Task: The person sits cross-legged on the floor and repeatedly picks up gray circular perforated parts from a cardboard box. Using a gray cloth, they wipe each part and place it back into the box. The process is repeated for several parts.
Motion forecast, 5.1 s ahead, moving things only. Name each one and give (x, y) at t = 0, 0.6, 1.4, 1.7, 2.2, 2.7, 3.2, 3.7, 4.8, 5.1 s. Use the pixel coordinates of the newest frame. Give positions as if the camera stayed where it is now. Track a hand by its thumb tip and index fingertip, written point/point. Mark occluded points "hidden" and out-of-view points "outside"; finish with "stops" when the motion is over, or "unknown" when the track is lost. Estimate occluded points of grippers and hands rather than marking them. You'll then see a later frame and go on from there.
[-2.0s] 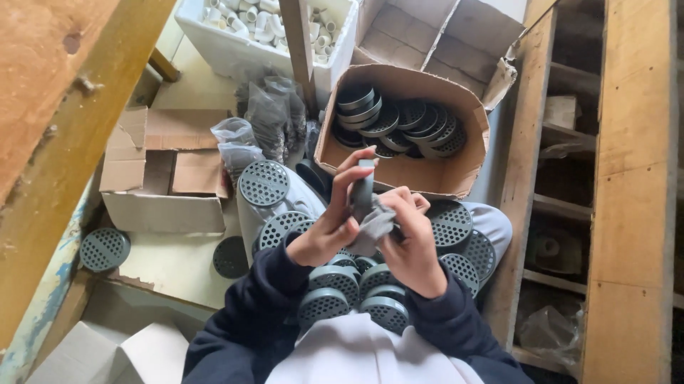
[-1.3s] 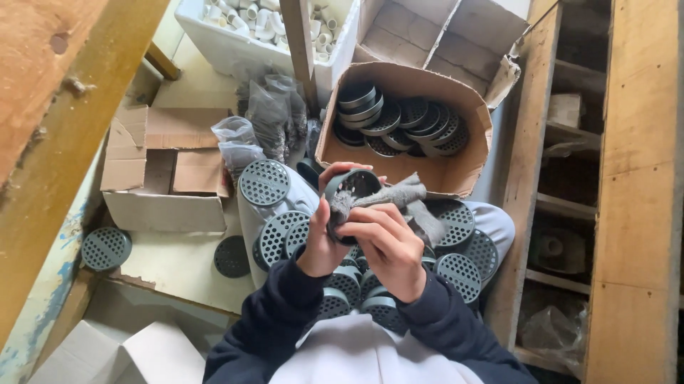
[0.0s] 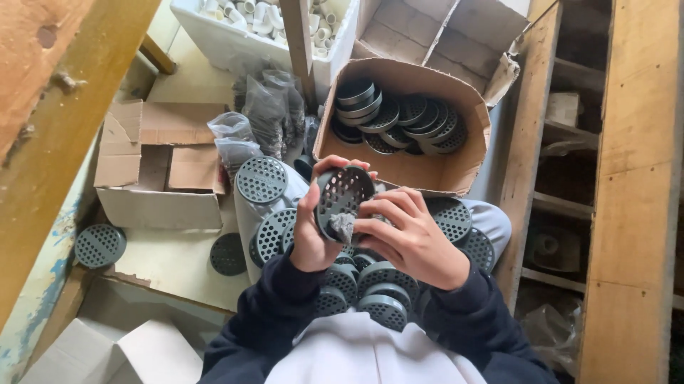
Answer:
gray cloth: (344, 224) (429, 193) (344, 194) (361, 166) (375, 170) (362, 240) (332, 249) (374, 243) (423, 145) (466, 120)
gray round perforated part: (344, 203) (361, 188) (347, 172) (367, 189) (364, 195) (325, 198) (296, 247) (298, 230) stops
gray round perforated part: (381, 113) (381, 113) (381, 113) (381, 113) (381, 113) (381, 113) (381, 113) (381, 113) (395, 111) (408, 117)
left hand: (308, 184)/(342, 162) (347, 185)/(357, 176) (311, 188)/(337, 189) (332, 205)/(355, 209) (332, 202)/(358, 205) (286, 195)/(305, 191) (269, 240)/(274, 232) (273, 197)/(281, 191) (389, 126)/(385, 111) (409, 131)/(405, 111)
right hand: (362, 230)/(350, 224) (450, 187)/(465, 170) (349, 228)/(337, 202) (364, 201)/(352, 173) (371, 213)/(362, 182) (388, 215)/(364, 208) (319, 240)/(322, 236) (369, 201)/(361, 195) (435, 137)/(434, 117) (481, 120)/(496, 93)

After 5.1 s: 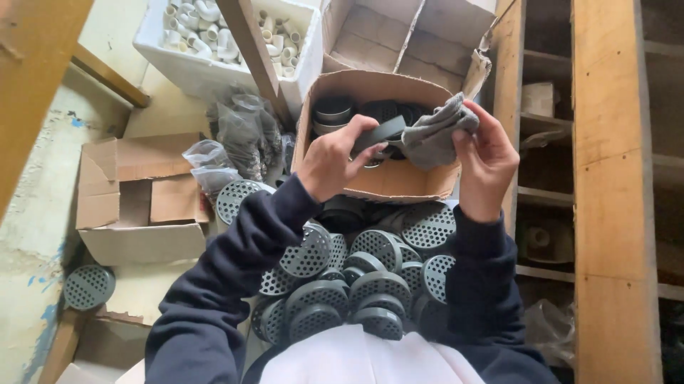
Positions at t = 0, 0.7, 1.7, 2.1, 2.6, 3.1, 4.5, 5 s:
gray cloth: (436, 133) (392, 281) (349, 294) (358, 269) (372, 290) hidden (336, 246) (342, 246)
gray round perforated part: (378, 135) (340, 261) (337, 235) (361, 206) (339, 261) (331, 229) (319, 235) (330, 255)
left hand: (382, 148)/(375, 129) (313, 264)/(338, 233) (294, 198)/(318, 188) (337, 210)/(333, 179) (330, 228)/(352, 227) (311, 187)/(332, 190) (292, 241)/(306, 191) (291, 245)/(319, 205)
right hand: (450, 131)/(462, 104) (407, 268)/(382, 253) (362, 294)/(358, 273) (372, 255)/(376, 239) (362, 293)/(357, 273) (344, 262)/(342, 252) (348, 231)/(336, 228) (347, 227)/(336, 220)

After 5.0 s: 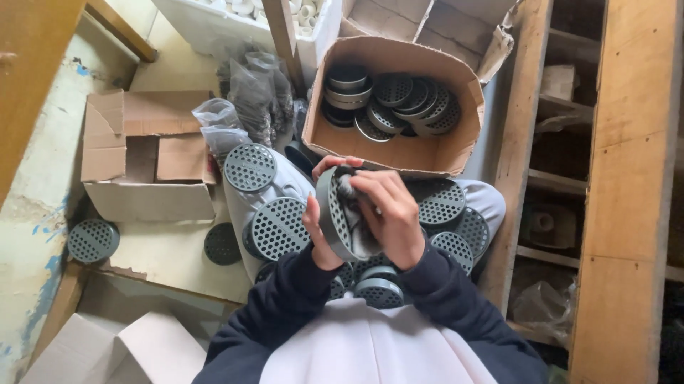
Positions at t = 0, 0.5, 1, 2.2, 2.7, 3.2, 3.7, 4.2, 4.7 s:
gray cloth: (355, 208) (406, 220) (357, 149) (391, 166) (383, 185) (389, 182) (370, 201) (384, 183) (381, 183)
gray round perforated part: (344, 213) (335, 204) (350, 173) (369, 207) (359, 194) (347, 172) (344, 180) (352, 196) (357, 198)
left hand: (306, 201)/(334, 165) (273, 163)/(315, 178) (356, 206)/(361, 201) (353, 224)/(350, 236) (345, 218)/(343, 227) (338, 207)/(346, 207) (330, 204)/(341, 207) (352, 209)/(352, 217) (347, 217)/(347, 224)
right hand: (360, 190)/(351, 181) (416, 213)/(415, 201) (363, 176)/(348, 154) (381, 179)/(377, 175) (364, 191)/(359, 187) (346, 208)/(341, 201) (356, 214)/(350, 207) (380, 168)/(383, 163) (385, 166)/(384, 159)

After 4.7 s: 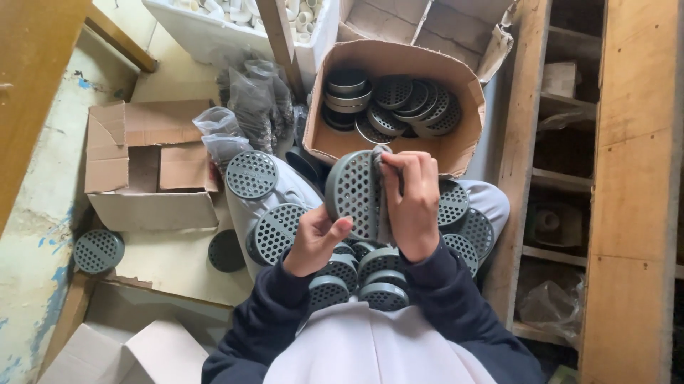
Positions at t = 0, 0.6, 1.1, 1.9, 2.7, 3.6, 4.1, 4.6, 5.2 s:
gray cloth: (383, 181) (343, 205) (367, 256) (396, 163) (439, 75) (424, 185) (426, 193) (381, 230) (382, 248)
gray round perforated part: (282, 233) (315, 221) (331, 215) (339, 214) stops
gray round perforated part: (358, 196) (296, 218) (265, 234) hidden (266, 233) stops
gray round perforated part: hidden hidden hidden (387, 136) (374, 100) (354, 196) (355, 209) (351, 168) (335, 216)
left hand: (349, 216)/(349, 223) (283, 215)/(272, 196) (307, 213)/(295, 197) (387, 129)/(379, 132) (377, 112)/(371, 107) (328, 195)/(324, 180) (339, 203)/(343, 184) (304, 158)/(327, 157) (336, 224)/(347, 182)
right hand: (386, 163)/(385, 157) (344, 213)/(344, 225) (346, 214)/(359, 233) (389, 133)/(395, 128) (453, 86)/(470, 49) (419, 196)/(405, 172) (406, 218)/(390, 189) (349, 229)/(371, 205) (355, 257)/(364, 239)

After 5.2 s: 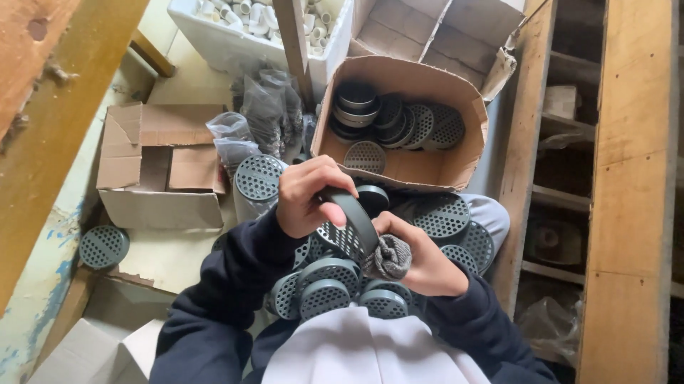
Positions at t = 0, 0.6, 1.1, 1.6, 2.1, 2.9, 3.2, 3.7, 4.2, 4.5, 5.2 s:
gray cloth: (389, 257) (387, 236) (407, 245) (385, 220) (353, 196) (343, 223) (349, 215) (369, 208) (375, 203) (343, 214) (428, 196)
gray round perforated part: (346, 224) (361, 183) (352, 226) (359, 168) (369, 169) (347, 170) (362, 176) (348, 175) (358, 176) (384, 191) (369, 178)
left hand: (348, 231)/(358, 192) (336, 153)/(350, 146) (365, 231)/(360, 190) (328, 158)/(341, 153) (333, 192)/(341, 170) (305, 192)/(326, 174) (314, 202)/(332, 185) (305, 199)/(320, 175) (316, 201)/(331, 179) (312, 203)/(322, 186) (321, 173)/(329, 144)
right hand: (363, 265)/(372, 248) (356, 222)/(365, 221) (372, 265)/(382, 250) (361, 213)/(363, 204) (340, 209)/(344, 168) (346, 244)/(342, 213) (351, 233)/(345, 195) (368, 223)/(365, 187) (376, 216)/(376, 178) (341, 237)/(340, 196) (405, 201)/(399, 192)

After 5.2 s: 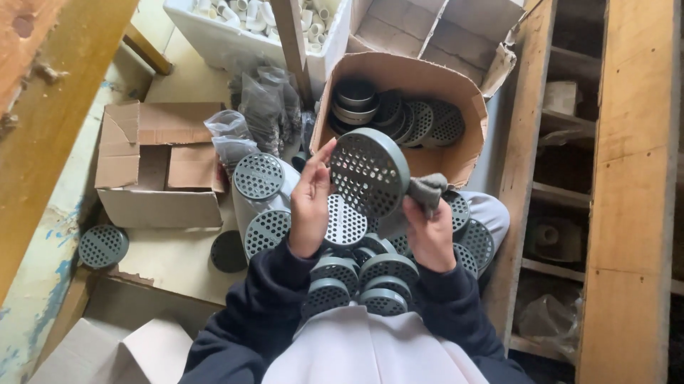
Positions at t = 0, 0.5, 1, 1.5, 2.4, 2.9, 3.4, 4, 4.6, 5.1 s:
gray cloth: (427, 192) (362, 204) (346, 218) (349, 244) (356, 230) (346, 215) (357, 222) (369, 217) (423, 258) (463, 209)
gray round perforated part: (368, 174) (348, 194) (367, 192) (354, 195) (366, 192) (369, 206) (359, 195) (363, 203) (385, 263) (401, 213)
left hand: (320, 170)/(328, 141) (316, 193)/(323, 138) (326, 188)/(357, 138) (318, 206)/(341, 140) (330, 187)/(357, 138) (319, 185)/(360, 143) (331, 204)/(337, 145) (341, 210)/(351, 152) (400, 281)/(413, 241) (390, 159)/(398, 151)
right hand: (405, 197)/(398, 187) (357, 213)/(358, 183) (344, 233)/(338, 192) (346, 257)/(349, 237) (355, 256)/(348, 230) (359, 219)/(350, 214) (360, 229)/(358, 229) (375, 230)/(373, 217) (408, 255)/(409, 254) (440, 186)/(440, 176)

